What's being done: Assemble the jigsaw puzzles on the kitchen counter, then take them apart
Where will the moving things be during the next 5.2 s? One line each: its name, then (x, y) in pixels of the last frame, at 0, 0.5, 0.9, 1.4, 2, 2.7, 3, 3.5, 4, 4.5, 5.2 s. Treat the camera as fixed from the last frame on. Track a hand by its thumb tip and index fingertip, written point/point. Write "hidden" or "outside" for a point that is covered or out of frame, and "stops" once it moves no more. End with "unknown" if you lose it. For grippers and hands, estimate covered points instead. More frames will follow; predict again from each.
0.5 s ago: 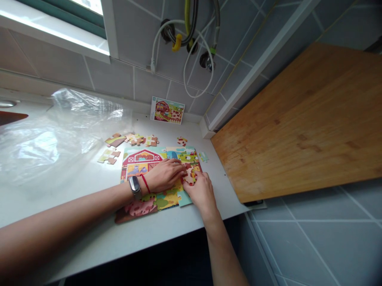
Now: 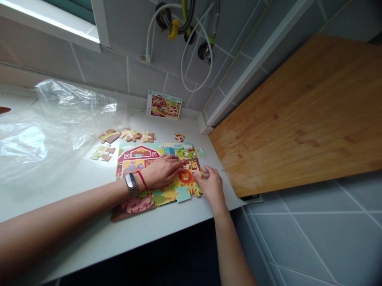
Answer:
left hand: (182, 169)/(183, 170) (181, 171)/(184, 171) (180, 171)/(184, 170) (180, 171)/(184, 171) (179, 171)/(184, 170) (180, 171)/(184, 171) (180, 171)/(184, 171) (180, 170)/(183, 172) (182, 167)/(169, 172) (168, 220)/(160, 228) (189, 225)/(182, 219)
right hand: (196, 174)/(202, 165) (202, 175)/(198, 171) (202, 177)/(198, 173) (202, 177)/(200, 173) (202, 176)/(199, 173) (202, 176)/(201, 173) (204, 176)/(200, 175) (204, 176)/(201, 174) (209, 173)/(205, 175) stops

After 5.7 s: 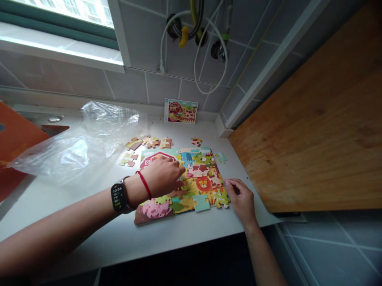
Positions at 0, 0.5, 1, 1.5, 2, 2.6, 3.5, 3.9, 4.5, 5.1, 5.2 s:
pink and brown cow-body puzzle piece: (215, 180) (215, 180) (215, 180) (220, 175) (223, 176) (195, 152) (195, 153) (194, 153) (205, 166) (208, 177) (207, 178)
white fence puzzle piece: (167, 143) (167, 143) (167, 143) (166, 141) (186, 161) (191, 164) (193, 165) (191, 165) (206, 180) (208, 191) (209, 192)
left hand: (183, 183)/(179, 178) (152, 143)/(155, 140) (167, 143)/(170, 133) (169, 137)/(170, 133) (189, 156)/(184, 154) (188, 164)/(190, 152) (192, 162)/(192, 157) (190, 159)/(190, 157) (189, 163)/(194, 160) (196, 206)/(205, 196) (196, 216)/(205, 199)
right hand: (227, 182)/(224, 183) (225, 182)/(222, 182) (225, 181)/(223, 179) (214, 180)/(219, 172) (222, 175)/(228, 175) (196, 149)/(198, 150) (198, 148)/(199, 149) (193, 157)/(196, 148) (206, 171)/(204, 159) (209, 180)/(205, 166) (209, 182)/(204, 168)

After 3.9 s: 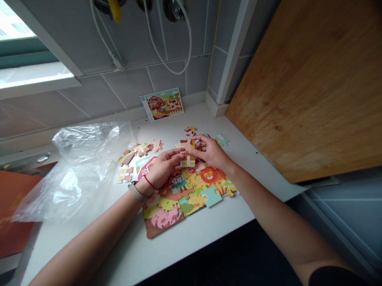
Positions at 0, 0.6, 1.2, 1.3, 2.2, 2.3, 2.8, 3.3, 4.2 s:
pink and brown cow-body puzzle piece: (187, 147) (205, 156) (211, 167) (211, 168) (208, 177) (208, 177) (207, 176) (207, 176) (210, 174)
white fence puzzle piece: (188, 160) (210, 170) (216, 181) (216, 183) (218, 189) (218, 189) (216, 189) (215, 191) (219, 189)
light blue sky puzzle piece: (212, 196) (212, 196) (212, 196) (212, 196) (219, 210) (219, 210) (206, 213) (192, 200) (174, 181)
left hand: (185, 155)/(186, 152) (185, 160)/(190, 155) (206, 202)/(212, 188) (209, 212)/(213, 191) (212, 221)/(217, 211) (212, 221)/(217, 213) (197, 221)/(207, 221) (191, 199)/(197, 187) (207, 212)/(214, 193)
right hand: (187, 152)/(189, 141) (208, 162)/(202, 149) (213, 170)/(205, 156) (213, 172)/(205, 159) (217, 179)/(204, 173) (217, 180)/(203, 174) (218, 180)/(204, 174) (212, 185)/(203, 173) (231, 198)/(220, 183)

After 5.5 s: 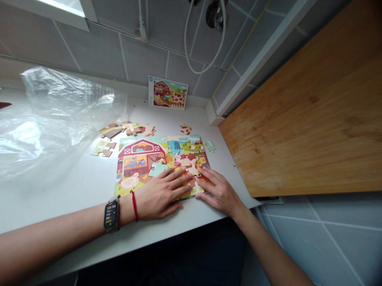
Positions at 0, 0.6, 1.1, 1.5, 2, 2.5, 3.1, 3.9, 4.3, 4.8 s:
left hand: (181, 205)/(194, 189) (178, 203)/(193, 188) (179, 202)/(193, 186) (180, 203)/(194, 185) (180, 202)/(194, 188) (181, 206)/(194, 194) (183, 212)/(195, 197) (170, 231)/(181, 219) (147, 214)/(151, 196) (134, 208)/(123, 184)
right hand: (197, 195)/(195, 181) (197, 195)/(193, 180) (198, 195)/(194, 181) (195, 195)/(191, 177) (191, 197)/(189, 177) (198, 158)/(190, 152) (196, 160)/(184, 154) (211, 151)/(201, 149) (205, 151)/(198, 142) (204, 156)/(195, 146)

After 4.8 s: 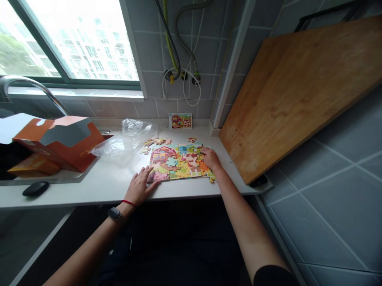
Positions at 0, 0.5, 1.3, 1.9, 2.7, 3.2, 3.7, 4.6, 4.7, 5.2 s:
left hand: (157, 180)/(153, 167) (159, 180)/(154, 169) (159, 180)/(153, 167) (158, 181)/(154, 167) (158, 181)/(154, 168) (153, 183)/(157, 176) (153, 146)/(156, 143) (167, 142)/(170, 138) stops
right hand: (205, 157)/(198, 150) (205, 155)/(199, 150) (210, 151)/(207, 148) (207, 148)/(208, 146) stops

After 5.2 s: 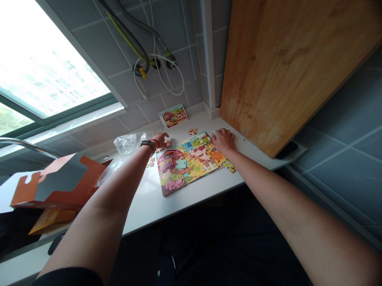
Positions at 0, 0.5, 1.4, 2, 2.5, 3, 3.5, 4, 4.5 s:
pink cow-head puzzle piece: (168, 141) (169, 141) (171, 139) (194, 162) (195, 161) (195, 161) (193, 159) stops
right hand: (212, 134)/(215, 135) (212, 133)/(215, 135) (212, 132)/(214, 134) (213, 132)/(214, 134) (205, 147)/(202, 141) (202, 168)/(195, 158) (200, 163)/(191, 155) (201, 159)/(195, 157) (201, 142)/(194, 144)

